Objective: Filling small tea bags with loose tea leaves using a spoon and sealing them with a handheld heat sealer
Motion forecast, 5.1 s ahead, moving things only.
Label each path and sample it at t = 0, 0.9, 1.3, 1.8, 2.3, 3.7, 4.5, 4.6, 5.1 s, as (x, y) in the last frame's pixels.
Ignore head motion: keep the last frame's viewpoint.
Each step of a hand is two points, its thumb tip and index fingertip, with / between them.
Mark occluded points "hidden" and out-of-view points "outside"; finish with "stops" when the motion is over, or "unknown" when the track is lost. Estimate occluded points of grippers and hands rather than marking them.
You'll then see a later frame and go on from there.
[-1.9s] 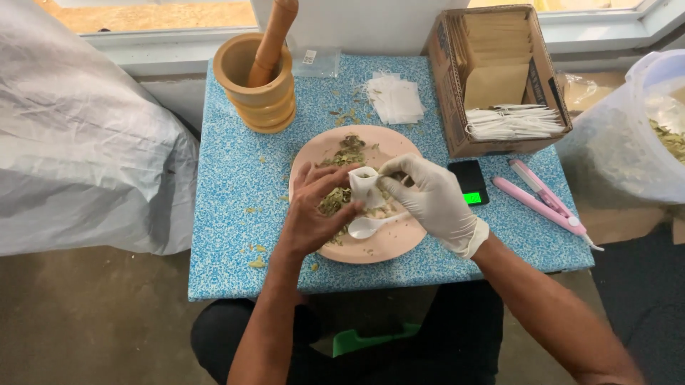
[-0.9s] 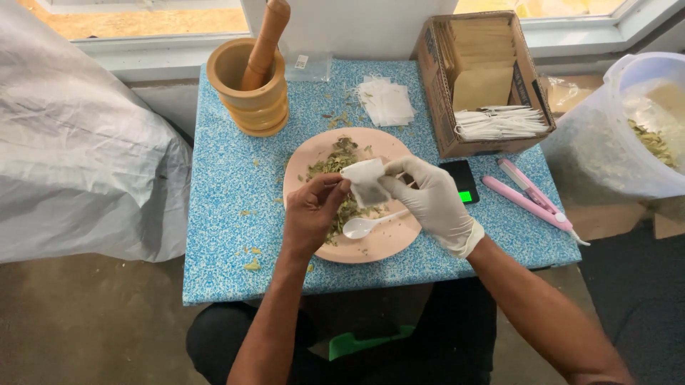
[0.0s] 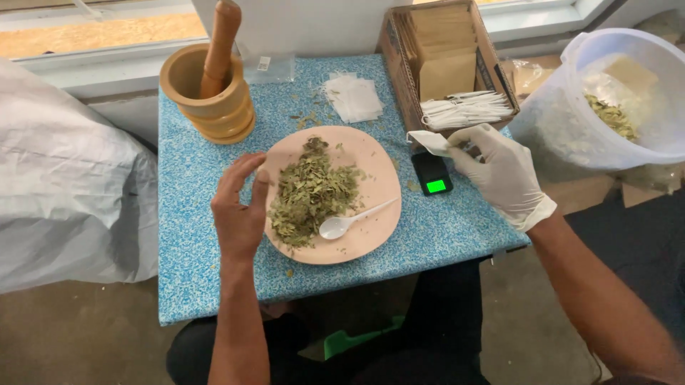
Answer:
white filled tea bag: (431, 142) (423, 162) (431, 161) (431, 161) (431, 161) (418, 163) (432, 163) (432, 163) (412, 163)
left hand: (260, 168)/(261, 153) (260, 193)/(257, 173) (253, 174)/(252, 166) (256, 165)/(259, 160) (247, 158)/(257, 157) (237, 160)/(249, 155) (237, 161)/(250, 157) (232, 160)/(250, 157) (223, 156)/(242, 152)
right hand: (450, 148)/(450, 139) (446, 185)/(433, 169) (500, 82)/(477, 69) (429, 125)/(416, 123) (456, 145)/(444, 139) (417, 180)/(421, 176) (490, 139)/(477, 133) (476, 148)/(457, 141) (416, 176)/(420, 171)

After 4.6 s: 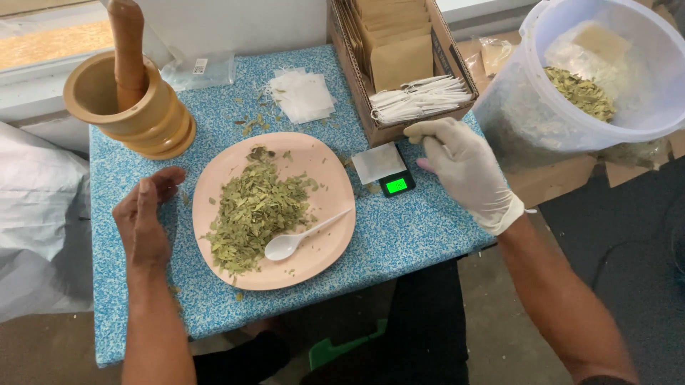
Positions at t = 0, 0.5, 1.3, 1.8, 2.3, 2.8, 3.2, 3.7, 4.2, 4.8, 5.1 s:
white filled tea bag: (378, 163) (366, 162) (245, 190) (243, 204) (235, 204) (198, 201) (208, 206) (213, 206) (236, 211) (246, 219) (248, 217)
white plastic spoon: (302, 236) (302, 236) (302, 236) (302, 236) (302, 236) (298, 238) (303, 218) (333, 189) (308, 193) (284, 189) (247, 195)
left hand: (148, 179)/(179, 172) (138, 176)/(170, 168) (246, 203)/(220, 178) (240, 209)/(238, 194) (259, 218)/(244, 182) (218, 216)/(191, 184) (229, 218)/(210, 194) (231, 212)/(214, 187) (247, 226)/(232, 197) (260, 229)/(245, 196) (265, 231)/(247, 207)
right hand: (426, 142)/(405, 136) (374, 176)/(377, 170) (257, 190)/(264, 163) (271, 200)/(245, 168) (248, 196)/(230, 195) (301, 234)/(305, 221) (319, 210)/(319, 212) (342, 180)/(345, 183) (321, 188)/(321, 185) (299, 175)/(296, 175) (294, 150)/(291, 182)

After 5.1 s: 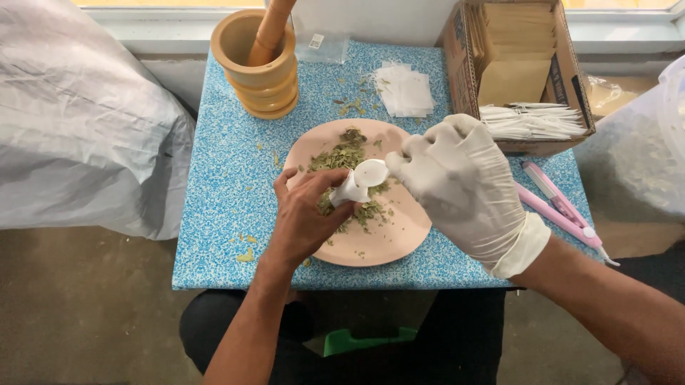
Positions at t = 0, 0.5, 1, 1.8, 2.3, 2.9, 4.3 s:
white filled tea bag: (350, 190) (334, 177) (343, 184) (347, 181) (346, 180) (366, 193) (478, 181)
white plastic spoon: (381, 168) (406, 200) (408, 184) (406, 152) (390, 210) stops
left hand: (357, 208)/(348, 181) (347, 192)/(329, 164) (353, 199)/(339, 170) (357, 199)/(341, 176) (373, 198)/(352, 168) (371, 202)/(366, 180) (279, 160)/(279, 142)
right hand: (435, 138)/(420, 167) (419, 194)/(422, 199) (424, 178)/(415, 181) (421, 155)/(417, 147) (366, 226)/(381, 182) (387, 197)/(385, 190) (527, 185)/(512, 168)

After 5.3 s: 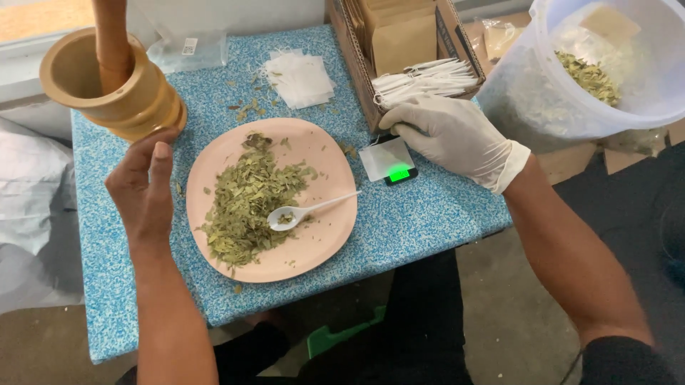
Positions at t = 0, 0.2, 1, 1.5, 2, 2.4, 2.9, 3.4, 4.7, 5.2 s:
white filled tea bag: (385, 159) (385, 159) (361, 144) (297, 174) (262, 159) (282, 166) (320, 186) (320, 201) (310, 207) (273, 162)
pink handheld heat sealer: (411, 196) (411, 196) (411, 196) (411, 196) (411, 196) (449, 177) (319, 241) (264, 238) (274, 235) (240, 164)
left hand: (164, 143)/(174, 134) (157, 150)/(171, 140) (152, 155)/(169, 147) (274, 187)/(287, 171) (257, 185)/(261, 158) (269, 186)/(275, 159) (295, 190)/(315, 177) (294, 194)/(317, 176) (222, 169)/(275, 158) (239, 163)/(245, 143)
right hand: (400, 125)/(383, 126) (406, 130)/(391, 128) (366, 137)/(371, 120) (304, 168)/(310, 160) (458, 151)/(486, 122) (463, 178)/(470, 158) (396, 200)/(379, 168) (364, 199)/(350, 171) (343, 201)/(330, 178) (318, 153)/(305, 124)

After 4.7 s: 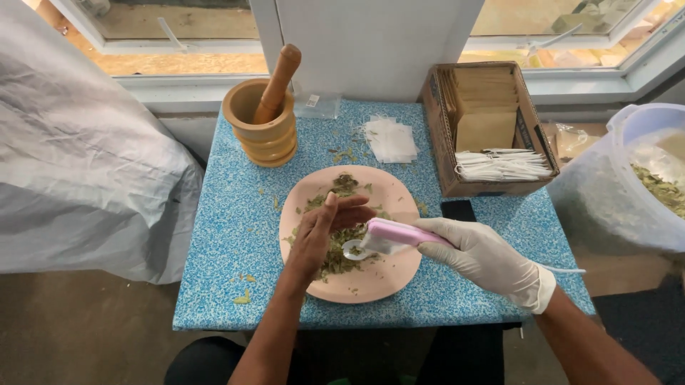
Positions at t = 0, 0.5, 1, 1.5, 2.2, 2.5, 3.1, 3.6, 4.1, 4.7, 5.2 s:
white filled tea bag: (383, 243) (360, 199) (368, 175) (376, 168) (372, 175) (373, 178) (373, 178) (371, 179) (371, 177) (371, 180) (366, 183)
pink handheld heat sealer: (410, 234) (380, 188) (390, 154) (390, 137) (383, 145) (381, 149) (377, 152) (375, 152) (373, 153) (378, 152) (387, 152)
left hand: (332, 194)/(368, 196) (341, 193)/(346, 180) (354, 170)/(359, 158) (365, 166)/(370, 157) (367, 171)/(370, 165) (364, 171)/(370, 164) (361, 169)/(367, 163) (361, 171)/(365, 162) (360, 169)/(366, 163) (360, 172)/(365, 161) (363, 176)/(366, 166)
right hand: (416, 243)/(406, 223) (398, 201)/(392, 176) (402, 183)/(401, 155) (411, 179)/(407, 159) (410, 189)/(407, 167) (409, 191)/(406, 169) (409, 193)/(405, 171) (410, 191)/(405, 170) (409, 192)/(404, 172) (404, 194)/(400, 175) (403, 199)/(397, 176)

